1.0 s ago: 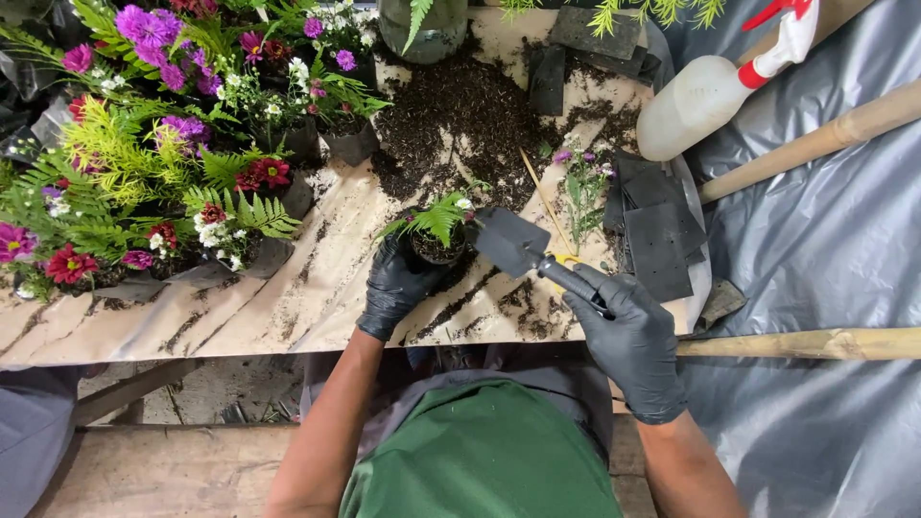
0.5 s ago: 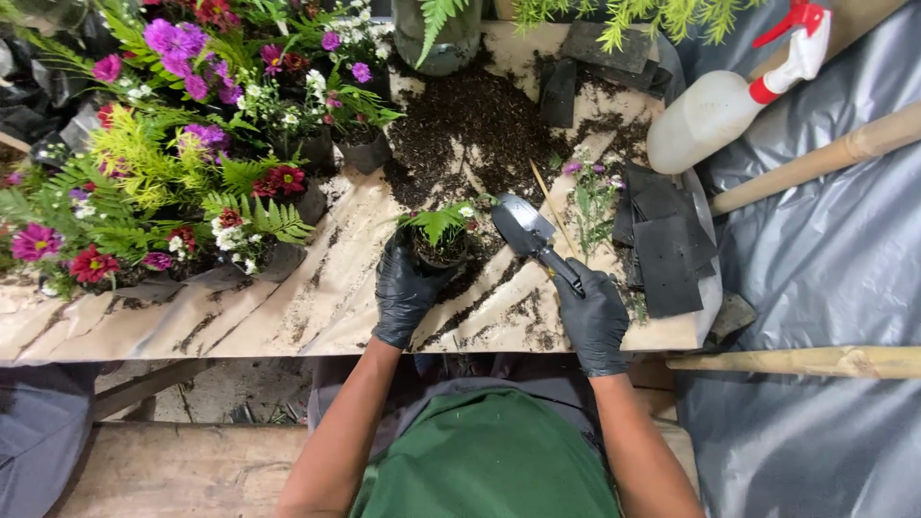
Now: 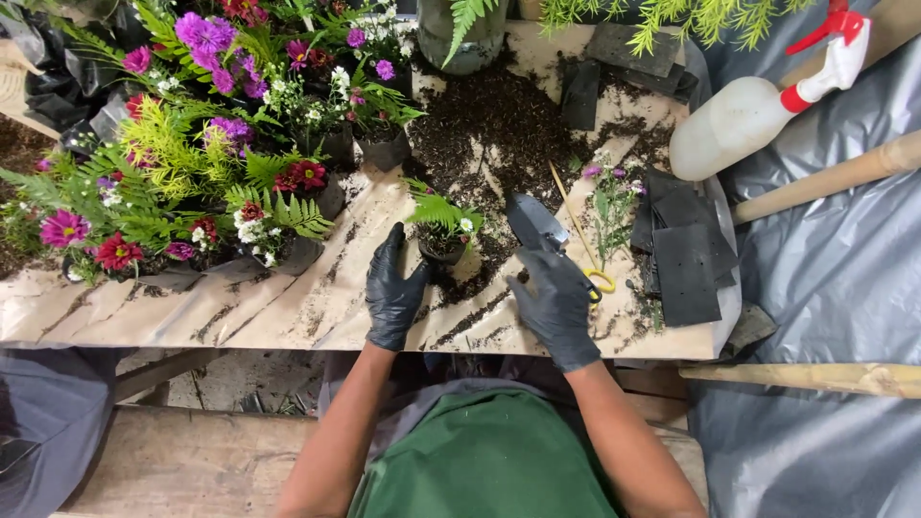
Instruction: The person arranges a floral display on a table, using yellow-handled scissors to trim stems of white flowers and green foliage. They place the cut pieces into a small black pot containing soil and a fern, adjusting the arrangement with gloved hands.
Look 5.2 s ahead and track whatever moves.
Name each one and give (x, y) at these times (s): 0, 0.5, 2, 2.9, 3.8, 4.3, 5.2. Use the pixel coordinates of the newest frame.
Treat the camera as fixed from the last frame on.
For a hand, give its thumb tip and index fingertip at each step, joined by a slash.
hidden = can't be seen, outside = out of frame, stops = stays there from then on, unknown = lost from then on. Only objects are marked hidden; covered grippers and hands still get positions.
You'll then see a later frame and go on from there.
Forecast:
small black pot with fern and white flower: (442, 240) (445, 230) (447, 241) (382, 194) stops
left hand: (436, 258)/(401, 223) (440, 255)/(417, 219) (426, 258)/(412, 236) (386, 229)/(363, 208) (385, 226)/(359, 209) (390, 288)/(379, 264) (393, 285)/(383, 263)
right hand: (508, 279)/(515, 252) (462, 256)/(471, 232) (460, 261)/(474, 237) (396, 209)/(398, 173) (396, 213)/(405, 177) (609, 308)/(613, 296) (670, 226)/(676, 218)

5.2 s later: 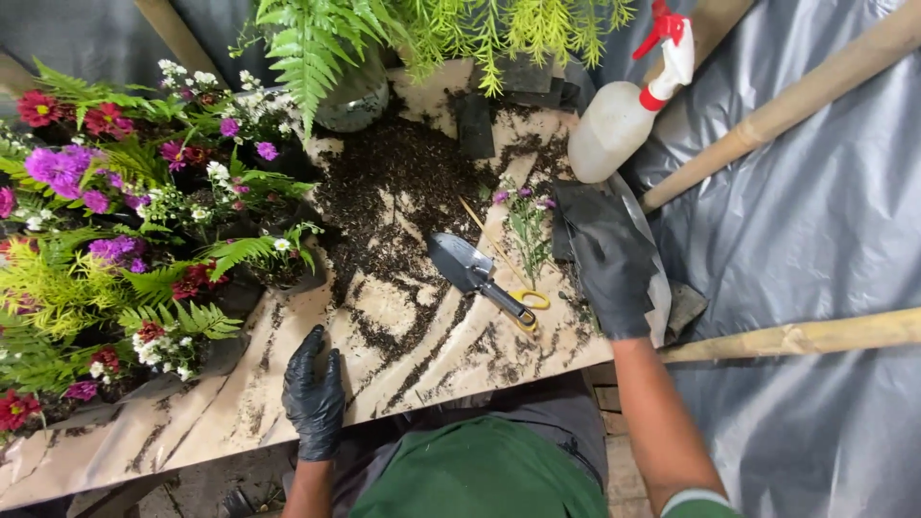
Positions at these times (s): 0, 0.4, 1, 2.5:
right hand: (577, 235)/(581, 226) (550, 163)/(546, 155) (583, 78)/(544, 63) (492, 145)/(495, 148)

